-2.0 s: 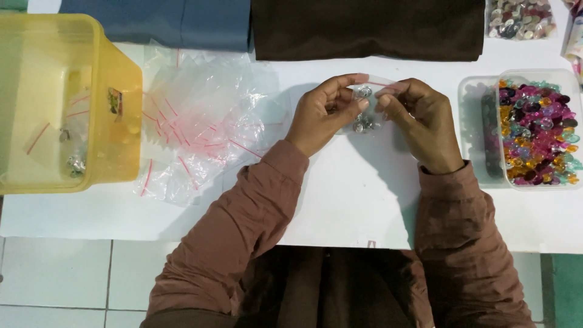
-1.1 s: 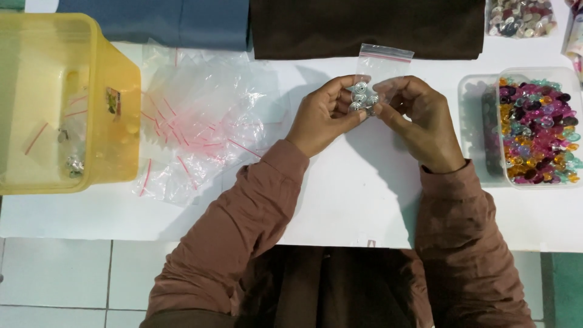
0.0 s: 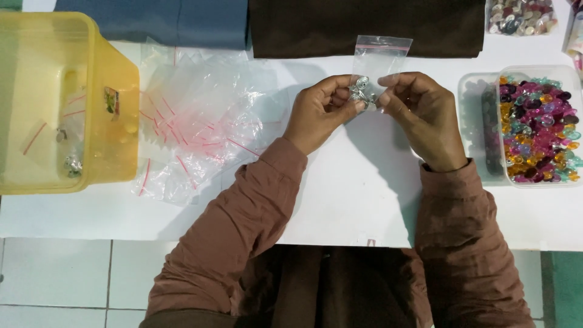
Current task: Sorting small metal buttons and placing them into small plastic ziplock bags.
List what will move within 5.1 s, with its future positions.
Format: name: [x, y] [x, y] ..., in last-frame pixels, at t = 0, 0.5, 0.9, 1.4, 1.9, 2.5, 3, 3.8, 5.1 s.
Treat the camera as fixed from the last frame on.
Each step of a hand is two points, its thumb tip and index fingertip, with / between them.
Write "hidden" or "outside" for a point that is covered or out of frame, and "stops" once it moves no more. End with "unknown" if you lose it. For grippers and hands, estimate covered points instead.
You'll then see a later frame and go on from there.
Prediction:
small ziplock bag of silver buttons: [376, 76] [383, 86] [386, 88] [381, 90] [366, 102] [363, 109] [383, 92] [393, 74] [376, 74]
left hand: [361, 105]/[360, 82] [363, 105]/[365, 86] [362, 102]/[366, 84] [361, 97]/[363, 92] [359, 93]/[358, 92] [360, 92]/[360, 92] [370, 119]/[368, 93] [365, 101]/[363, 74] [363, 104]/[362, 80]
right hand: [380, 97]/[381, 85] [372, 105]/[375, 99] [378, 100]/[379, 100] [374, 100]/[376, 106] [381, 93]/[377, 95] [382, 97]/[383, 102] [411, 79]/[405, 88] [383, 96]/[381, 95] [371, 108]/[378, 106]

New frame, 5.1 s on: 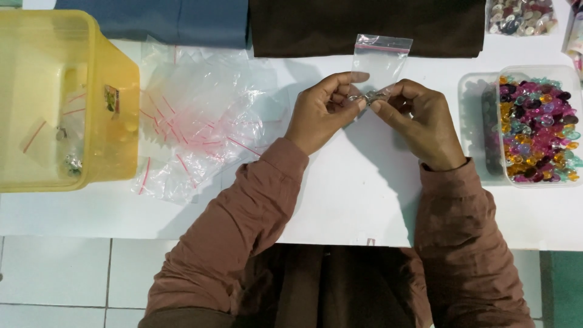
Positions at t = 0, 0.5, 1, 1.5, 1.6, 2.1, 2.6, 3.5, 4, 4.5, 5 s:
small ziplock bag of silver buttons: [377, 73] [381, 69] [375, 77] [377, 75] [378, 75] [375, 78] [381, 77] [362, 75] [368, 92] [352, 101] [67, 105]
left hand: [363, 103]/[363, 80] [366, 103]/[362, 75] [362, 100]/[362, 74] [355, 100]/[361, 73] [356, 100]/[360, 74] [361, 108]/[363, 81] [360, 107]/[364, 80] [369, 108]/[365, 77] [364, 105]/[368, 86] [345, 94]/[349, 75] [29, 94]/outside
right hand: [372, 107]/[378, 105] [373, 111]/[379, 110] [375, 103]/[376, 108] [379, 101]/[379, 103] [380, 99]/[378, 101] [375, 102]/[377, 105] [369, 111]/[374, 107] [369, 100]/[369, 96] [376, 97]/[379, 95] [363, 114]/[359, 112] [113, 121]/[103, 104]

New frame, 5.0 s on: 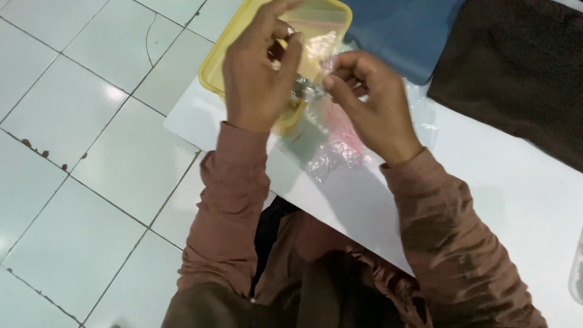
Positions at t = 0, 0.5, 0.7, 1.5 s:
small ziplock bag of silver buttons: [316, 60] [307, 86] [307, 86] hidden
left hand: [297, 43]/[295, 4] [290, 63]/[291, 21] [329, 67]/[330, 32] outside
right hand: [326, 84]/[329, 70] [318, 100]/[325, 61] [332, 137]/[341, 95] outside

